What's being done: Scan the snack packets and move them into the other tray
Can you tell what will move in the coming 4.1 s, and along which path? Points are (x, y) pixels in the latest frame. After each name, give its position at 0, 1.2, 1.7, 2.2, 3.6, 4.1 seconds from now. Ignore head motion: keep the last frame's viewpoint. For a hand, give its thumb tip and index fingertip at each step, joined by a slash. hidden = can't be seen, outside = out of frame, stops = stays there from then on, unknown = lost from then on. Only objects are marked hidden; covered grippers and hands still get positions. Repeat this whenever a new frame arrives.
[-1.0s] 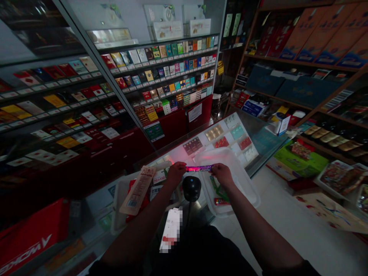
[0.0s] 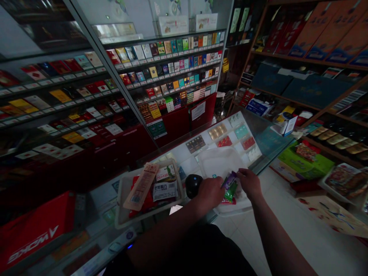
purple candy stick pack: (229, 181) (217, 178) stops
white snack packet with dark lettering: (164, 190) (160, 196) (157, 193) (157, 194) (190, 169) (193, 172)
left hand: (223, 188)/(224, 188) (158, 198)/(155, 187) (156, 197)/(155, 188) (150, 194)/(152, 189) (180, 165)/(181, 166) (181, 166)/(183, 168)
right hand: (238, 173)/(238, 171) (172, 202)/(171, 194) (163, 200)/(167, 190) unknown

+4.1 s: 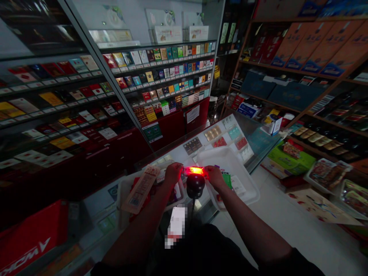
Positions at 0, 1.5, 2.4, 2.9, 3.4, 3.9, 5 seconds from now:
white snack packet with dark lettering: (194, 170) (228, 187) stops
long beige snack packet: (140, 190) (140, 190) (142, 192) (142, 195) (160, 178) (186, 155) (195, 158)
left hand: (182, 166)/(184, 168) (221, 198)/(222, 193) (133, 196)/(135, 192) (139, 198)/(136, 195) unknown
right hand: (204, 171)/(203, 175) (236, 178)/(234, 178) (151, 201)/(148, 195) (150, 198)/(150, 196) (169, 181)/(169, 177) (195, 160)/(194, 159) (203, 163)/(202, 164)

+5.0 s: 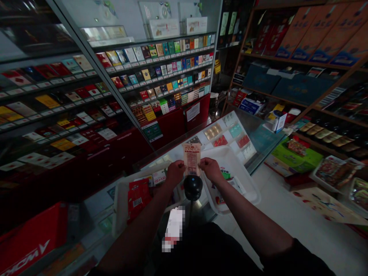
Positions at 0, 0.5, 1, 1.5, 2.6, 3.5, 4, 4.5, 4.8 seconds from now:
long beige snack packet: (192, 159) (199, 155) (217, 165) (215, 184) (208, 189) stops
small white and green box: (159, 177) (159, 177) (159, 177) (159, 177) (166, 173) (163, 173) (181, 166) (191, 166) (191, 166)
left hand: (185, 167)/(186, 167) (193, 164)/(196, 164) (215, 175)/(214, 169) (214, 185)/(214, 179) (163, 181)/(163, 171) (162, 177)/(160, 169) (179, 165)/(179, 159) (189, 165)/(188, 157) (190, 166)/(190, 159)
right hand: (200, 164)/(200, 165) (208, 158)/(207, 159) (224, 165)/(223, 164) (223, 175)/(223, 175) (165, 184)/(167, 183) (167, 177)/(162, 175) (185, 168)/(180, 163) (195, 166)/(189, 163) (195, 167)/(190, 165)

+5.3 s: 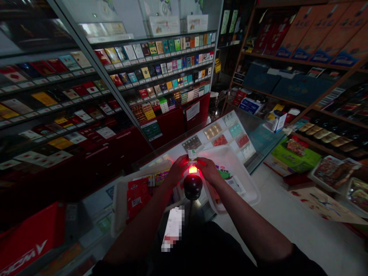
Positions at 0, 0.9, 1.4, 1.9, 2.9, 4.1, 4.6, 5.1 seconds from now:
small white and green box: (193, 163) (225, 150) (229, 153) stops
bright red snack pouch: (137, 196) (137, 196) (137, 196) (137, 196) (139, 193) (167, 173) (189, 154) (193, 157)
left hand: (191, 164)/(192, 156) (197, 163)/(197, 160) (185, 179)/(185, 177) (181, 199)/(180, 198) (142, 203)/(137, 204) (158, 188)/(159, 186) (182, 165)/(182, 165) (187, 167)/(188, 167)
right hand: (196, 164)/(192, 162) (224, 153)/(226, 153) (227, 157)/(231, 155) (228, 160)/(230, 156) (219, 165)/(219, 161) (172, 182)/(172, 183) (196, 162)/(196, 164) (201, 164)/(200, 166)

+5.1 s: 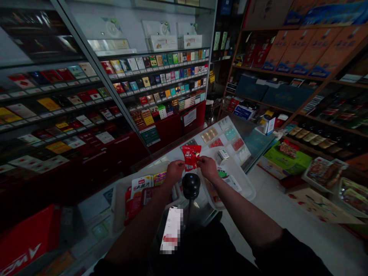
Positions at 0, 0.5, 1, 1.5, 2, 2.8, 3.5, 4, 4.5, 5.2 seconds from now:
bright red snack pouch: (191, 157) (192, 158) (192, 158) (192, 159) (198, 153) (208, 167) (205, 173) stops
dark red snack packet: (148, 195) (148, 195) (148, 195) (148, 195) (148, 195) (148, 195) (160, 196) (151, 201) (155, 192) (184, 165)
left hand: (185, 165)/(187, 166) (188, 164)/(188, 167) (187, 164)/(188, 167) (188, 165)/(188, 168) (193, 160)/(194, 159) (215, 174)/(215, 166) (155, 190)/(155, 188) (143, 198)/(145, 198) (144, 193)/(145, 191) (172, 164)/(171, 163)
right hand: (199, 162)/(198, 164) (199, 164)/(197, 166) (199, 167)/(198, 166) (202, 166)/(200, 167) (207, 159)/(204, 159) (220, 163)/(218, 161) (175, 185)/(173, 182) (161, 197)/(158, 196) (169, 183)/(168, 182) (199, 159)/(197, 160)

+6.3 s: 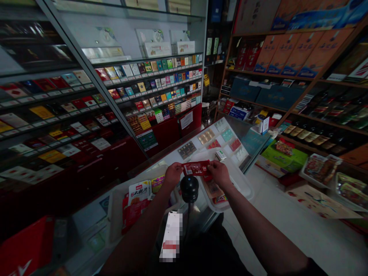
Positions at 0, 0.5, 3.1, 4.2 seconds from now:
dark red snack packet: (197, 169) (212, 167) (224, 177) (224, 177)
slim dark candy stick pack: hidden hidden (156, 196) (192, 168)
left hand: (183, 168)/(184, 168) (199, 164)/(201, 163) (151, 200)/(149, 197) (183, 168)/(183, 164)

